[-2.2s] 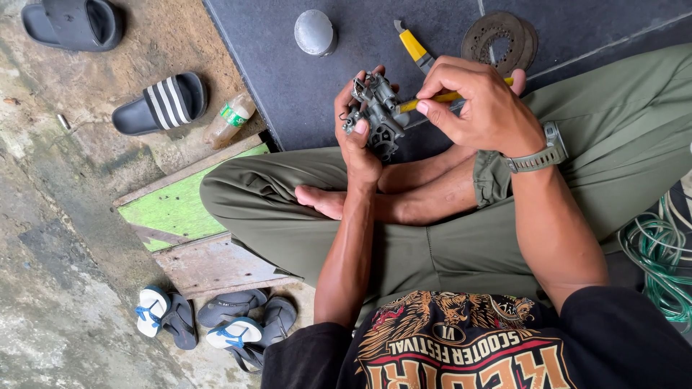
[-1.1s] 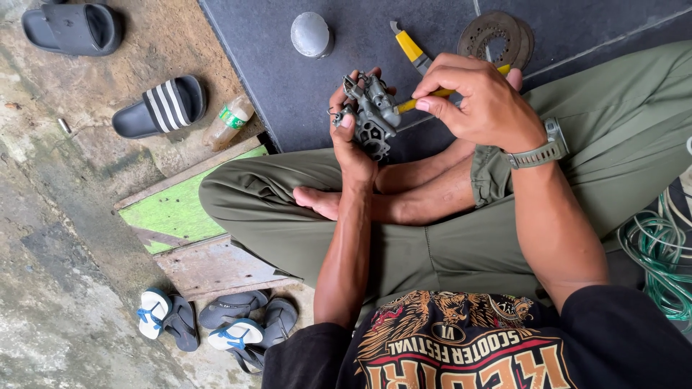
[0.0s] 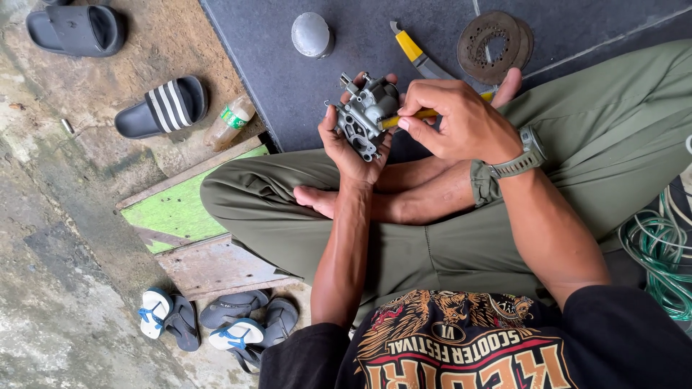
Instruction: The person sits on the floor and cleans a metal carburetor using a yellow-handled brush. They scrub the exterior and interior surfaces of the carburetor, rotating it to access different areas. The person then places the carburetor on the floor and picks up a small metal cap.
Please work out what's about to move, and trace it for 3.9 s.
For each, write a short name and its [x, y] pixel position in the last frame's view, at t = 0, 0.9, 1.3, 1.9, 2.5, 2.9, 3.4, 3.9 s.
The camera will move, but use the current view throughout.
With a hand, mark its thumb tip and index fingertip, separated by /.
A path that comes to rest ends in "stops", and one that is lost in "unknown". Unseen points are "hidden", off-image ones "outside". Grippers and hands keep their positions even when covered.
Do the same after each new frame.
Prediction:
right hand: [404, 120]/[417, 120] [398, 119]/[405, 119] [402, 113]/[409, 114] [396, 111]/[405, 114] [383, 118]/[391, 122] [382, 120]/[391, 123] [394, 116]/[403, 119] [401, 109]/[411, 112]

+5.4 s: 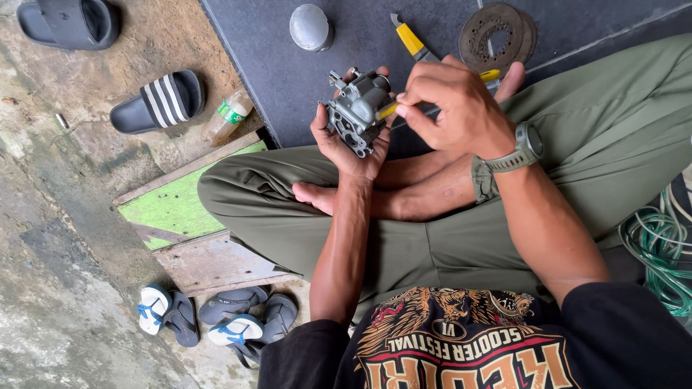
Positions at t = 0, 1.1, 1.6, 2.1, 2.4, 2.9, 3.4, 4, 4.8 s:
yellow-handled brush: [430, 96] [421, 105] [428, 97] [423, 103] [424, 99] [426, 101] [417, 107] [429, 93] [426, 97]
right hand: [402, 106]/[412, 107] [386, 116]/[399, 118] [401, 105]/[409, 108] [389, 112]/[401, 116] [398, 107]/[406, 110] [394, 110]/[405, 112] [384, 114]/[394, 120] [403, 96]/[414, 104] [396, 104]/[407, 108]

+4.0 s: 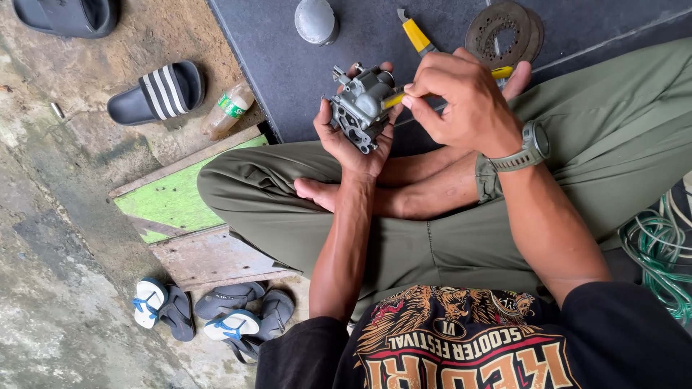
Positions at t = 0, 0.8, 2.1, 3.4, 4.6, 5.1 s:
grey metal carburetor: [361, 105] [360, 105] [361, 105] [371, 177] [384, 71] [393, 74]
yellow-handled brush: [437, 90] [434, 93] [429, 100] [429, 183] [507, 11] outside
left hand: [326, 99]/[358, 69] [326, 102]/[355, 71] [326, 100]/[358, 70] [331, 170]/[363, 145] [408, 82]/[365, 41] [400, 98]/[381, 48]
right hand: [410, 92]/[421, 101] [402, 100]/[414, 104] [395, 108]/[407, 112] [403, 194]/[404, 189] [515, 20]/[521, 21] [523, 11]/[525, 16]

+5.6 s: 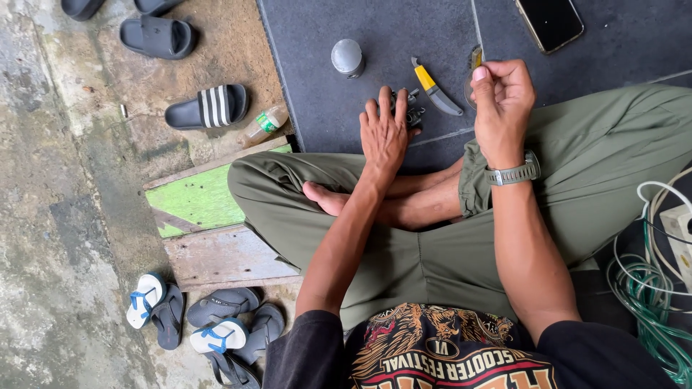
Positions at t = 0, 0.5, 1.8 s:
yellow-handled brush: [477, 62] [475, 67] [403, 212]
silver cylindrical metal cap (piston): [348, 58] [348, 58] [373, 207]
left hand: [416, 132]/[402, 91] [367, 73]/[318, 33] [340, 195]/[373, 177]
right hand: [480, 69]/[483, 74] [479, 76]/[483, 78] [385, 220]/[382, 219]

